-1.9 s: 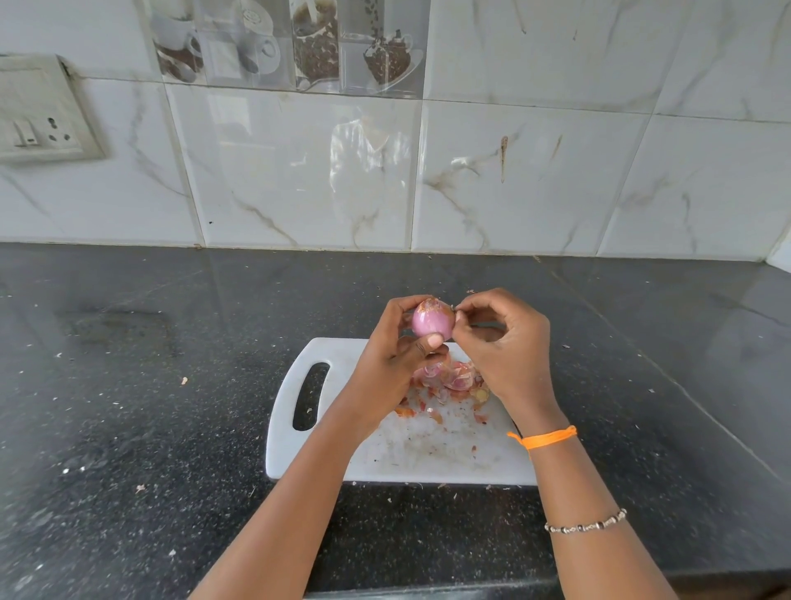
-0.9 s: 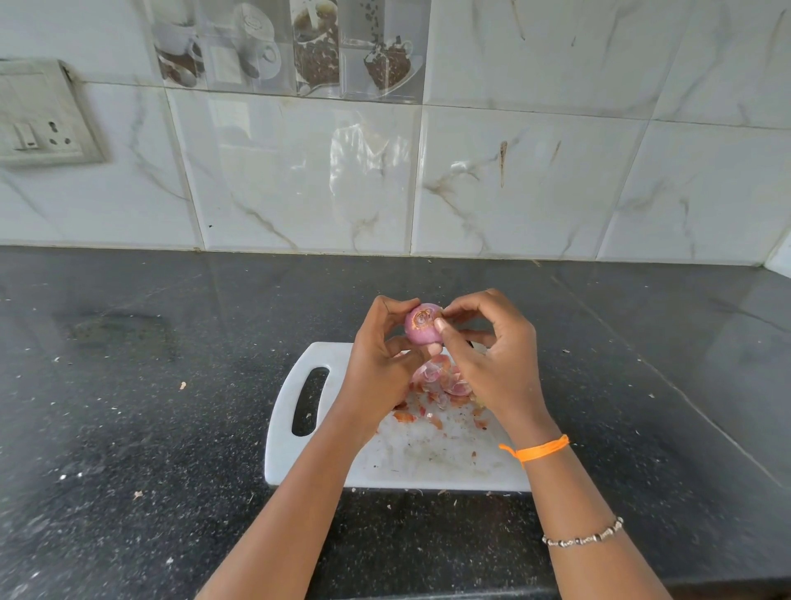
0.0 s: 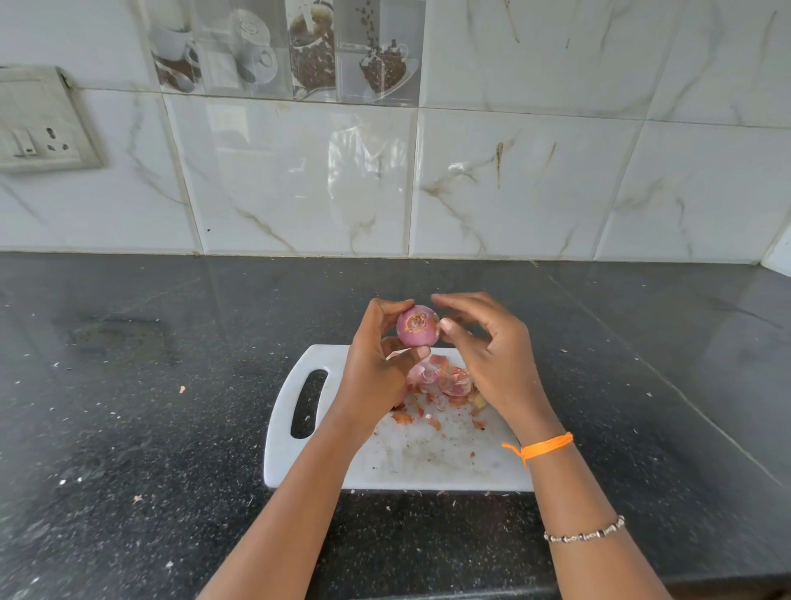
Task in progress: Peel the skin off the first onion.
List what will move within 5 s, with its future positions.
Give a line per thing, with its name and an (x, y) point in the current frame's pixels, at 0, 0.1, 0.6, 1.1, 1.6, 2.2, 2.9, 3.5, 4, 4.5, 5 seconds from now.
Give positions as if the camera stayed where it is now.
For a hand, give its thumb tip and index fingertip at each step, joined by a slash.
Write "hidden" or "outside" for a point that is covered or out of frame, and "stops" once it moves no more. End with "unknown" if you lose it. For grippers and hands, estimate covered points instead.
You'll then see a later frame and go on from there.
right hand: (446, 321)/(433, 299) (436, 326)/(430, 310) (436, 331)/(438, 328) (439, 327)/(440, 318) (453, 327)/(449, 337) (439, 326)/(443, 323) (441, 325)/(443, 326) (452, 337)/(447, 331) (433, 329)/(435, 316) (433, 337)/(439, 326) (432, 336)/(437, 319)

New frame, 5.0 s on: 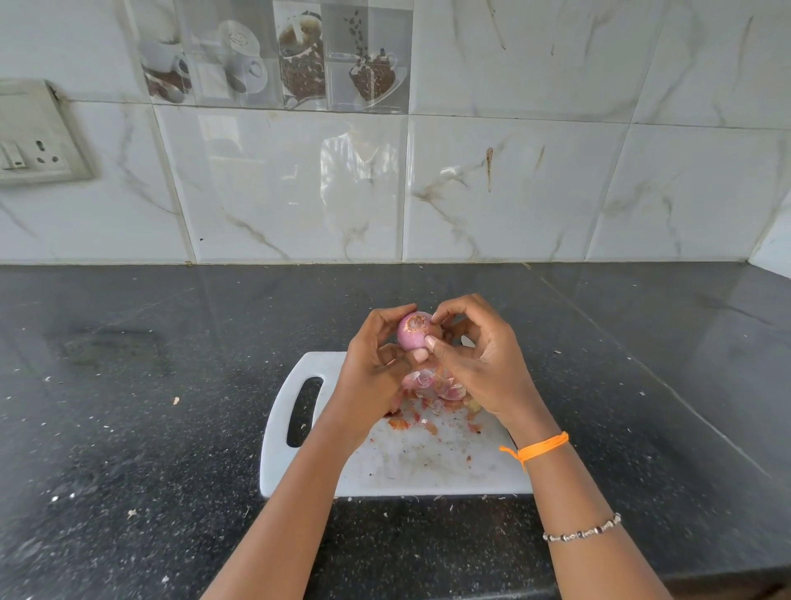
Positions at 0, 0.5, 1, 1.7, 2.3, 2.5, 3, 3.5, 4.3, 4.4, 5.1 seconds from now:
left hand: (427, 353)/(418, 311) (426, 353)/(417, 312) (420, 348)/(413, 308) (430, 356)/(424, 313) (429, 357)/(423, 312) (425, 347)/(421, 311) (423, 334)/(423, 319) (424, 334)/(429, 318) (391, 313)/(423, 321) (394, 314)/(426, 317) (402, 323)/(428, 317)
right hand: (426, 341)/(430, 324) (426, 340)/(436, 324) (451, 333)/(451, 327) (446, 331)/(443, 329) (446, 332)/(441, 327) (459, 330)/(445, 322) (433, 325)/(436, 319) (462, 335)/(450, 331) (410, 354)/(419, 330) (422, 339)/(425, 327) (415, 345)/(430, 330)

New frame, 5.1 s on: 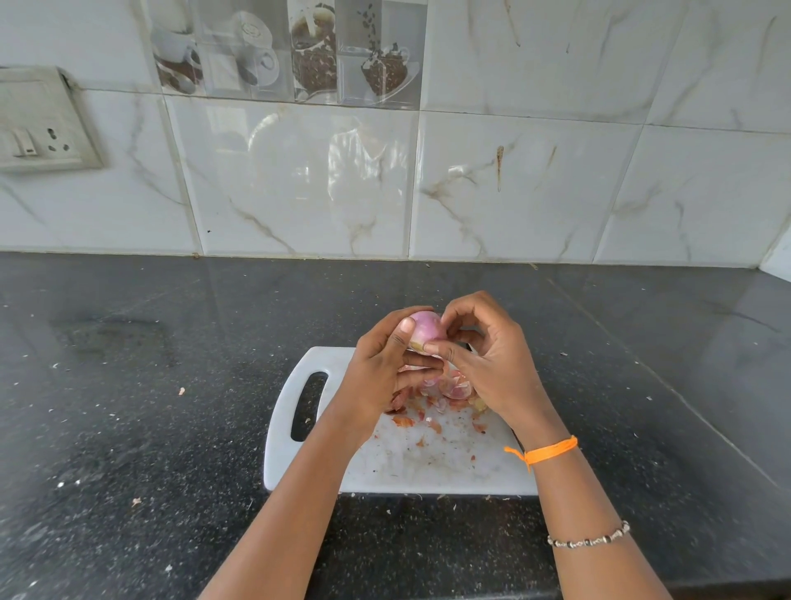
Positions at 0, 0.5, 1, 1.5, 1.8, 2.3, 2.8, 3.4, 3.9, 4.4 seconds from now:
left hand: (409, 320)/(436, 314) (410, 320)/(435, 316) (407, 317)/(436, 319) (408, 316)/(438, 319) (407, 316)/(438, 319) (407, 317)/(436, 317) (422, 328)/(419, 305) (431, 335)/(422, 308) (406, 317)/(421, 309) (406, 314)/(416, 323)
right hand: (422, 343)/(438, 327) (423, 346)/(447, 333) (424, 341)/(435, 327) (425, 343)/(437, 332) (425, 340)/(436, 324) (426, 344)/(439, 338) (451, 315)/(447, 319) (451, 328)/(448, 321) (434, 328)/(438, 317) (449, 316)/(444, 309)

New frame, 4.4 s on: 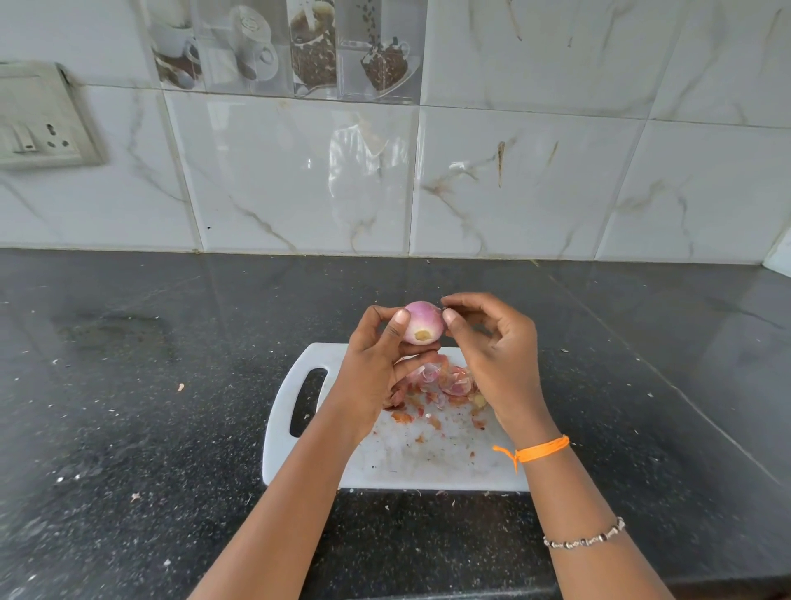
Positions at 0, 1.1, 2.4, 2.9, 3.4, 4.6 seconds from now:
left hand: (405, 310)/(415, 319) (414, 316)/(416, 321) (419, 324)/(413, 299) (430, 337)/(418, 311) (432, 338)/(420, 312) (405, 317)/(431, 304)
right hand: (449, 312)/(443, 305) (449, 322)/(445, 319) (464, 313)/(448, 309) (445, 321)/(447, 321) (446, 314)/(446, 313) (447, 316)/(450, 323)

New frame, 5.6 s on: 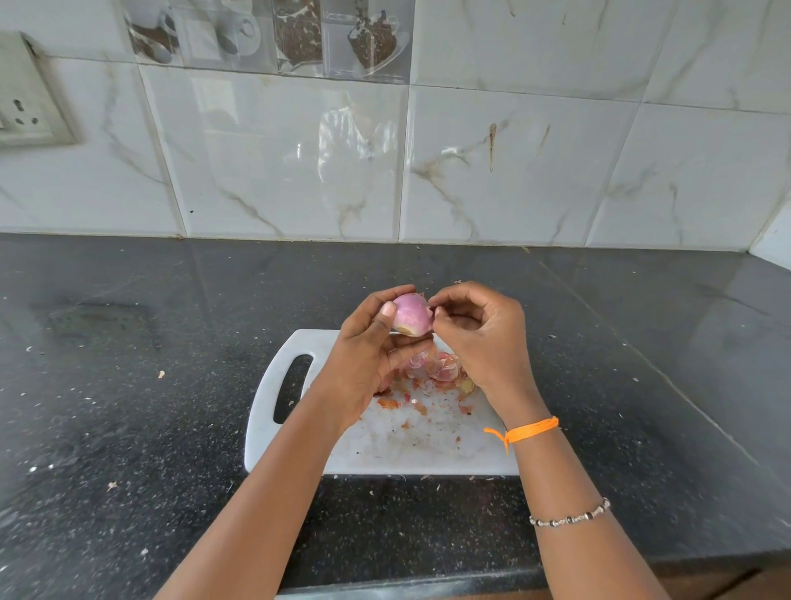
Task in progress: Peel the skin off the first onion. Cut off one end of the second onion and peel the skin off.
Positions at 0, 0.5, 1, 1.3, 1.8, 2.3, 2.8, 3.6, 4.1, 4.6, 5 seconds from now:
pink peeled onion: (412, 314) (415, 321) (408, 313) (404, 311) (414, 321) (424, 328) (469, 304) (486, 346) (485, 347) stops
reddish-brown unpeeled onion: (379, 377) (379, 377) (379, 377) (379, 377) (379, 377) (379, 377) (379, 377) (376, 369) (371, 373) (371, 364) (325, 336)
black-handled knife: hidden hidden hidden (480, 381) (480, 381) (480, 381) (480, 381) (480, 381) (480, 381) (466, 390) (430, 385)
pile of onion peels: (435, 370) (435, 370) (435, 370) (435, 370) (435, 370) (435, 370) (435, 370) (435, 370) (435, 370) (435, 370) (414, 378)
left hand: (394, 303)/(419, 293) (405, 308)/(426, 301) (399, 300)/(416, 297) (394, 300)/(410, 292) (429, 339)/(413, 274) (423, 318)/(427, 294) (394, 308)/(414, 290) (361, 337)/(381, 340) (385, 365)/(383, 340) (384, 389)/(383, 347) (341, 337)/(328, 320)
right hand: (437, 314)/(429, 307) (426, 305)/(431, 310) (423, 306)/(427, 293) (434, 308)/(444, 310) (421, 303)/(425, 297) (431, 308)/(411, 298) (478, 292)/(468, 283) (474, 354)/(473, 328) (497, 333)/(486, 318) (507, 384)/(497, 368) (468, 382)/(462, 366)

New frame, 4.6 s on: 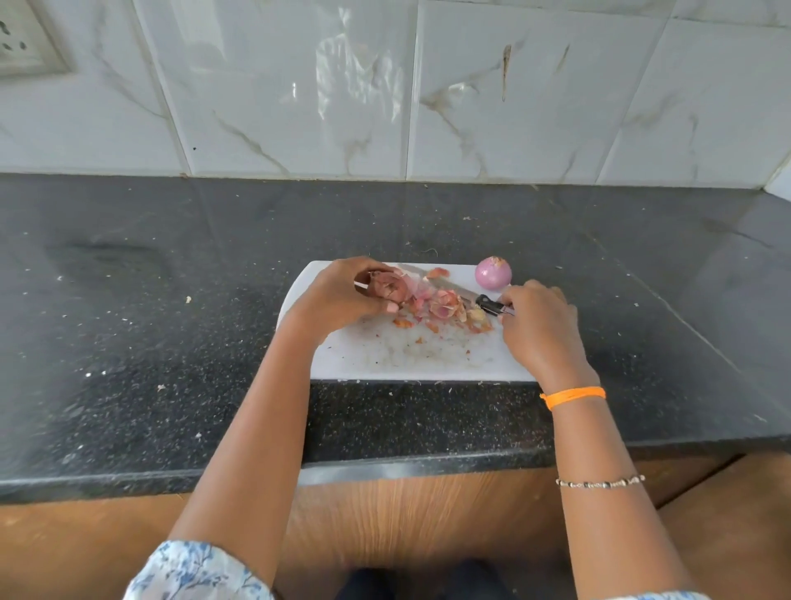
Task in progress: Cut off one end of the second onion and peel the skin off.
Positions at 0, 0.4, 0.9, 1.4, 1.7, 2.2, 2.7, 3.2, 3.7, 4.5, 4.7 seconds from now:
reddish-brown unpeeled onion: (387, 286) (342, 259) (369, 277) (385, 287) (395, 288) (394, 287) (392, 287) (393, 288) (393, 285) (375, 273) (377, 283)
black-handled knife: (478, 299) (448, 287) (444, 309) (423, 298) (438, 300) (433, 304) (420, 305) (417, 299) (413, 293) (418, 305) (422, 293)
pile of onion peels: (438, 304) (426, 300) (451, 286) stops
left hand: (398, 310)/(397, 272) (357, 262)/(343, 248) (387, 287)/(369, 259) (378, 300)/(396, 268) (404, 295)/(397, 263) (399, 296)/(391, 263) (402, 291)/(398, 268) (401, 289)/(400, 269) (400, 283)/(397, 266) (386, 270)/(376, 252) (389, 268)/(373, 277)
right hand: (514, 306)/(504, 293) (478, 301)/(472, 288) (473, 322)/(471, 310) (437, 307)/(428, 300) (447, 310)/(433, 303) (440, 317)/(428, 307) (435, 323)/(433, 289) (434, 316)/(431, 292) (424, 313)/(422, 297) (429, 325)/(428, 298) (431, 313)/(431, 284)

